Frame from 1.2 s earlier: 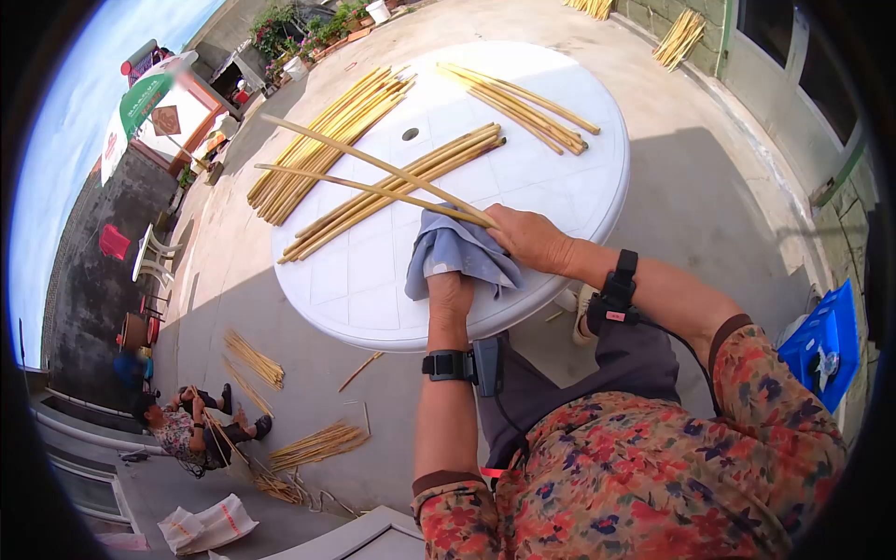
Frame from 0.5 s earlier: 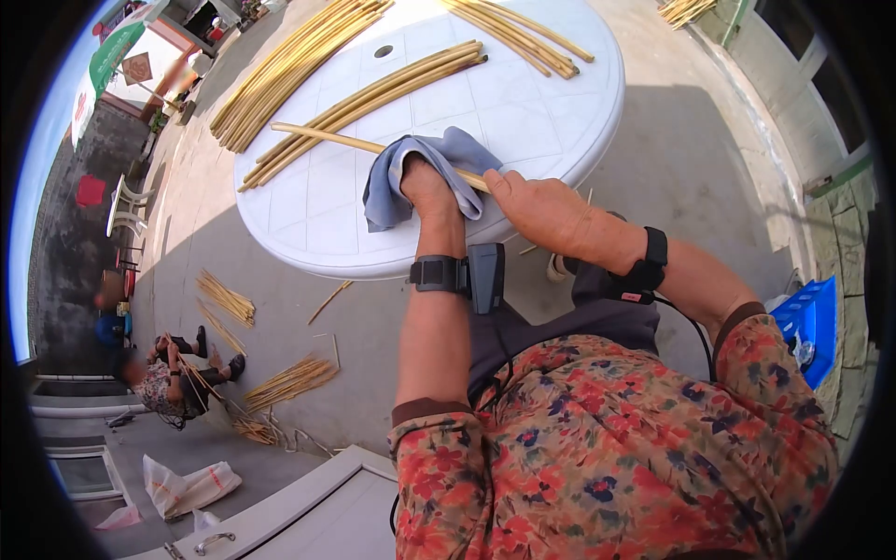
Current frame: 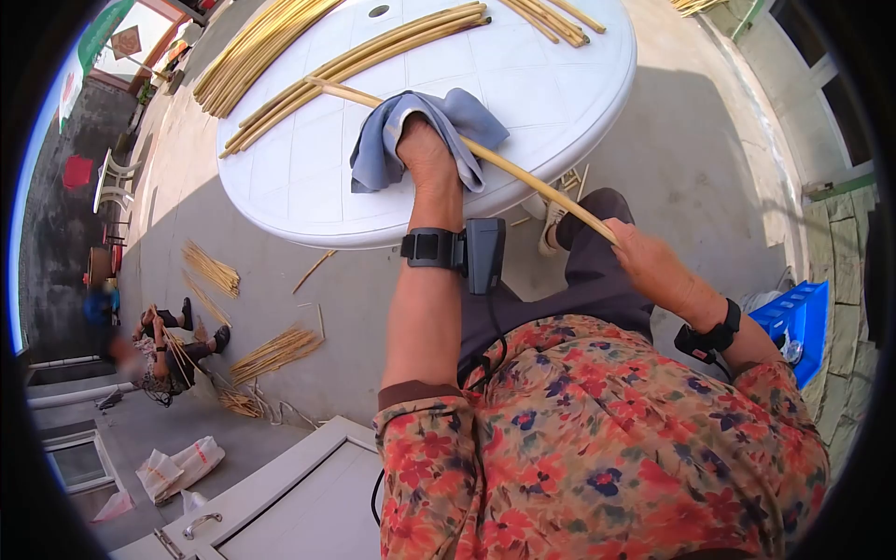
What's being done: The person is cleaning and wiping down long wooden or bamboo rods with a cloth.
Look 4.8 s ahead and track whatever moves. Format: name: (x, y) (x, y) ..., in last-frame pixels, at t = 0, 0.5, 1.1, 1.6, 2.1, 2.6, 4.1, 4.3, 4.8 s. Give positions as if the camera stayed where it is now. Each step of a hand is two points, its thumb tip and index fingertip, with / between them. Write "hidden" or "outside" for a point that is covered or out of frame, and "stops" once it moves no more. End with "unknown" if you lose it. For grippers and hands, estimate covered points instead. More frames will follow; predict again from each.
blue-gray cloth: (424, 130) (421, 131) (420, 121) (405, 125) (445, 128) (460, 143) (464, 135) (401, 134) (291, 177)
pair of bamboo rods: (473, 147) (494, 156) (513, 161) (557, 170) (505, 57) (427, 104) (401, 96) (422, 145) (595, 95)
left hand: (412, 98)/(428, 106) (410, 92)/(425, 95) (389, 87)/(407, 82) (376, 98)/(394, 86) (386, 117)/(419, 98) (453, 117)/(451, 108) (440, 106)/(451, 104) (375, 106)/(391, 103) (277, 150)/(292, 142)
right hand: (614, 251)/(605, 220) (633, 271)/(626, 241) (649, 282)/(644, 255) (690, 290)/(687, 277) (627, 212)/(609, 207) (529, 196)/(515, 209) (536, 206)/(540, 174) (571, 241)/(567, 210) (720, 236)/(721, 218)

